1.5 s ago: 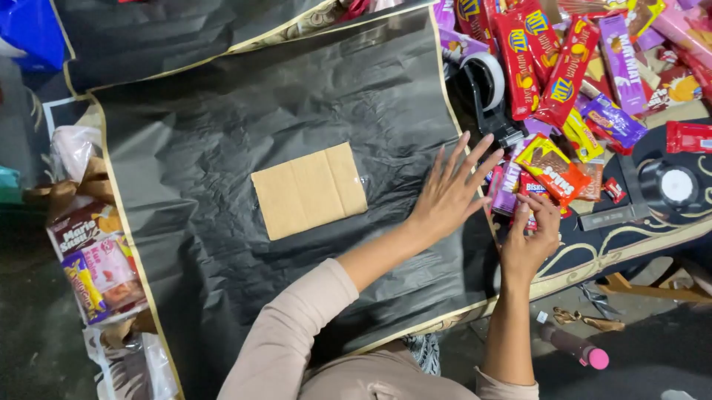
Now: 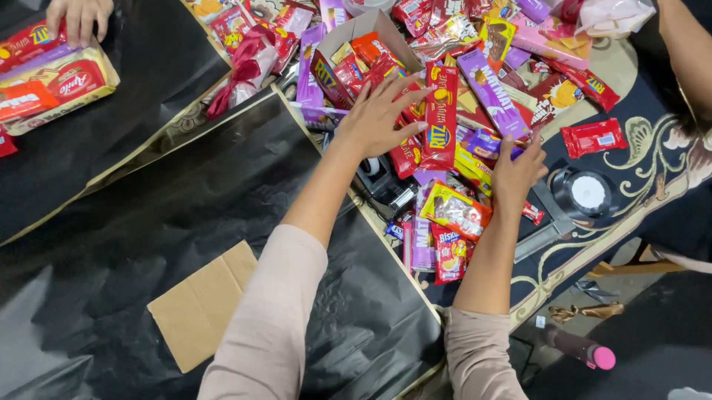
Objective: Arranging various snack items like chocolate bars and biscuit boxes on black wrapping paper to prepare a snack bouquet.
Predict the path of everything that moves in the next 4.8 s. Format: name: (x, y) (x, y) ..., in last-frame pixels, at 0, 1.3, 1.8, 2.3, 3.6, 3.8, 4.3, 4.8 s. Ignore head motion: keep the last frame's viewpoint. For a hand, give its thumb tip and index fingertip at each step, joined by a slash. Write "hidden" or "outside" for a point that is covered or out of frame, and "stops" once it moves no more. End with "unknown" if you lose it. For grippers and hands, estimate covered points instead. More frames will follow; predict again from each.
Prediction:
yellow and red Apilo wafer pack: hidden (495, 99) (503, 106) (209, 231) (184, 321) (189, 321) (205, 310) (205, 311)
purple Matmat chocolate bar: (493, 96) (468, 139) (468, 139) (468, 139) (468, 139) (468, 139) hidden hidden
left hand: (427, 124)/(431, 89) (426, 131)/(427, 102) (384, 108)/(374, 54) (146, 266)/(133, 250) (142, 346)/(119, 340) (150, 347)/(130, 346) (149, 344)/(148, 337) (152, 347)/(151, 338)
right hand: (512, 135)/(538, 132) (491, 152)/(508, 147) (522, 155)/(548, 150) (248, 254)/(290, 190) (231, 283)/(235, 253) (223, 294)/(233, 250) (249, 264)/(248, 243) (242, 271)/(239, 254)

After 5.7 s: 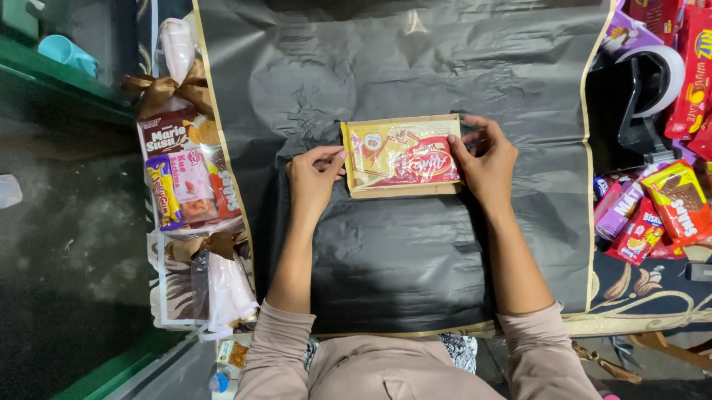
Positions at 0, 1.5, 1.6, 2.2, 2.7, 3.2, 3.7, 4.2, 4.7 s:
yellow and red Apilo wafer pack: (402, 154) (405, 154) (404, 154) (405, 155) (405, 155) (407, 154) (411, 154) (422, 156) (430, 158)
left hand: (344, 155)/(342, 149) (355, 163)/(350, 153) (354, 163)/(350, 153) (353, 155)/(344, 142) (343, 152)/(336, 140) (332, 152)/(308, 122) (355, 155)/(356, 164) (294, 148)/(276, 122) (267, 163)/(251, 129)
right hand: (451, 138)/(465, 121) (453, 141)/(465, 129) (453, 140)/(465, 128) (459, 134)/(466, 124) (468, 131)/(469, 126) (497, 139)/(497, 122) (484, 134)/(479, 133) (476, 134)/(484, 123) (503, 144)/(511, 118)

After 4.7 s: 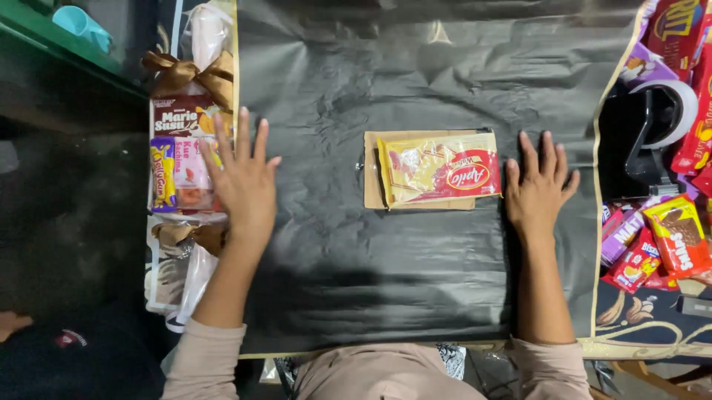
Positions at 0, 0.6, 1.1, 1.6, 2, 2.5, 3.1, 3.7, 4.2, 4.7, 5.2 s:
yellow and red Apilo wafer pack: (438, 169) (438, 169) (438, 169) (436, 164) (434, 168) (428, 167) (418, 166) stops
left hand: (278, 157)/(266, 122) (236, 151)/(230, 117) (282, 163)/(273, 120) (352, 167)/(346, 138) (355, 169)/(359, 148) (382, 215)/(373, 152) (377, 202)/(363, 149) (376, 189)/(374, 151) (380, 190)/(376, 152) (380, 190)/(377, 151) (378, 187)/(371, 145)
right hand: (514, 162)/(524, 137) (549, 170)/(570, 142) (541, 166)/(560, 139) (479, 160)/(497, 133) (454, 207)/(481, 145) (450, 203)/(473, 155) (464, 212)/(479, 156) (468, 208)/(478, 158) (462, 208)/(478, 158) (461, 208)/(478, 159) (469, 201)/(480, 158)

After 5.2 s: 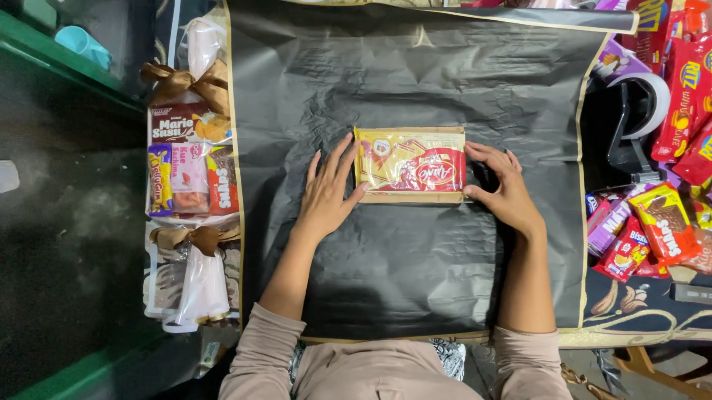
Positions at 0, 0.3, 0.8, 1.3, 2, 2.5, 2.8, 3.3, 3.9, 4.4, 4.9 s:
left hand: (369, 182)/(360, 142) (371, 184)/(358, 143) (462, 297)/(472, 312) (487, 282)/(502, 284) (570, 343)/(605, 331) (369, 166)/(360, 143) (357, 159)/(355, 133) (387, 202)/(361, 135) (393, 196)/(382, 142) stops
right hand: (457, 193)/(466, 152) (459, 191)/(466, 149) (456, 185)/(464, 145) (457, 185)/(465, 147) (457, 184)/(464, 145) (458, 188)/(468, 149) (456, 189)/(465, 153) (449, 202)/(465, 155) (446, 179)/(466, 144) (440, 197)/(467, 137) (448, 191)/(476, 134)

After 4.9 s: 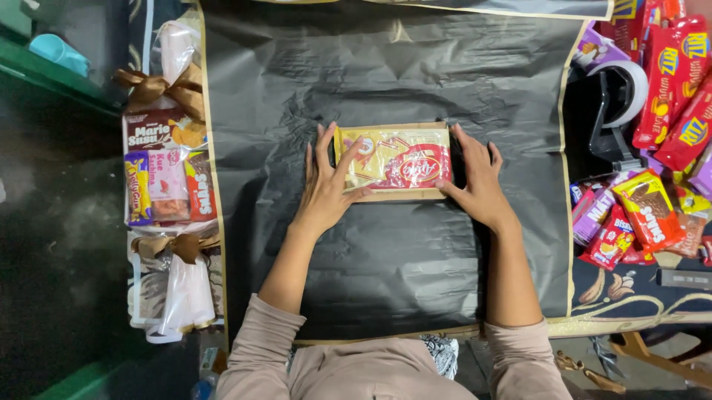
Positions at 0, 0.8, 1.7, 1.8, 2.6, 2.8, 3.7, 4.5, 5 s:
red Ritz sandwich pack: (662, 89) (662, 89) (662, 89) (662, 89) (663, 64) (672, 63) outside (510, 96) (432, 119)
purple Matmat chocolate bar: hidden hidden hidden hidden hidden hidden (680, 146) (499, 155) (441, 160)
left hand: (377, 192)/(362, 141) (454, 194)/(470, 173) (623, 169)/(647, 159) (622, 169)/(647, 159) (668, 133)/(682, 125) (676, 128)/(682, 124) (646, 178)/(651, 174) (492, 143)/(462, 89) (428, 161)/(404, 125)
right hand: (431, 184)/(456, 127) (632, 156)/(632, 146) (641, 167)/(645, 165) (644, 167)/(638, 160) (663, 167)/(694, 157) (672, 170)/(709, 160) (639, 146)/(688, 136) (497, 160)/(506, 149) (475, 140)/(441, 127)

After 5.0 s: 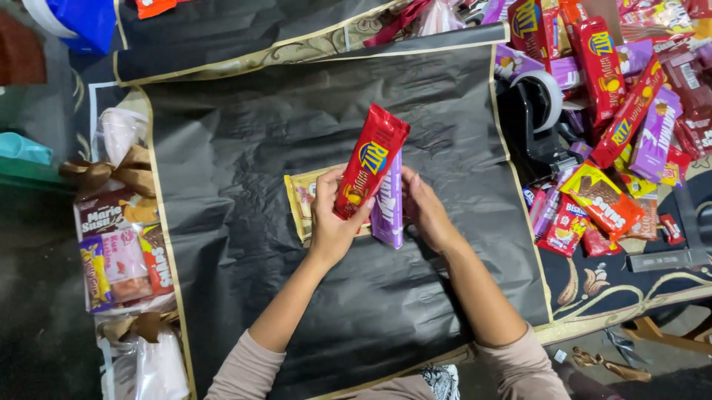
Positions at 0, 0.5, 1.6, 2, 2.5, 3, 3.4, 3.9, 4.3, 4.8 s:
yellow and red Apilo wafer pack: (325, 202) (325, 202) (325, 202) (325, 202) (325, 202) (325, 202) (325, 202) (325, 202) (325, 202) (349, 199)
red Ritz sandwich pack: (370, 162) (348, 181) (340, 186) (300, 176) (267, 175) (257, 178) stops
purple Matmat chocolate bar: (388, 198) (382, 205) (377, 208) (383, 205) (378, 201) (362, 197) (366, 204) (344, 207) (333, 214) (395, 118)
left hand: (375, 201)/(347, 171) (330, 197)/(332, 171) (334, 203)/(337, 177) (285, 174)/(306, 172) (258, 173)/(236, 152) (362, 206)/(346, 174) (355, 206)/(351, 172) (350, 221)/(356, 176) (328, 215)/(351, 222) (338, 233)/(331, 178)
right hand: (413, 175)/(385, 165) (380, 166)/(354, 187) (376, 175)/(361, 171) (383, 164)/(364, 159) (381, 162)/(363, 158) (388, 154)/(354, 155) (375, 177)/(367, 163) (368, 185)/(370, 170) (365, 195)/(368, 157) (429, 138)/(450, 107)

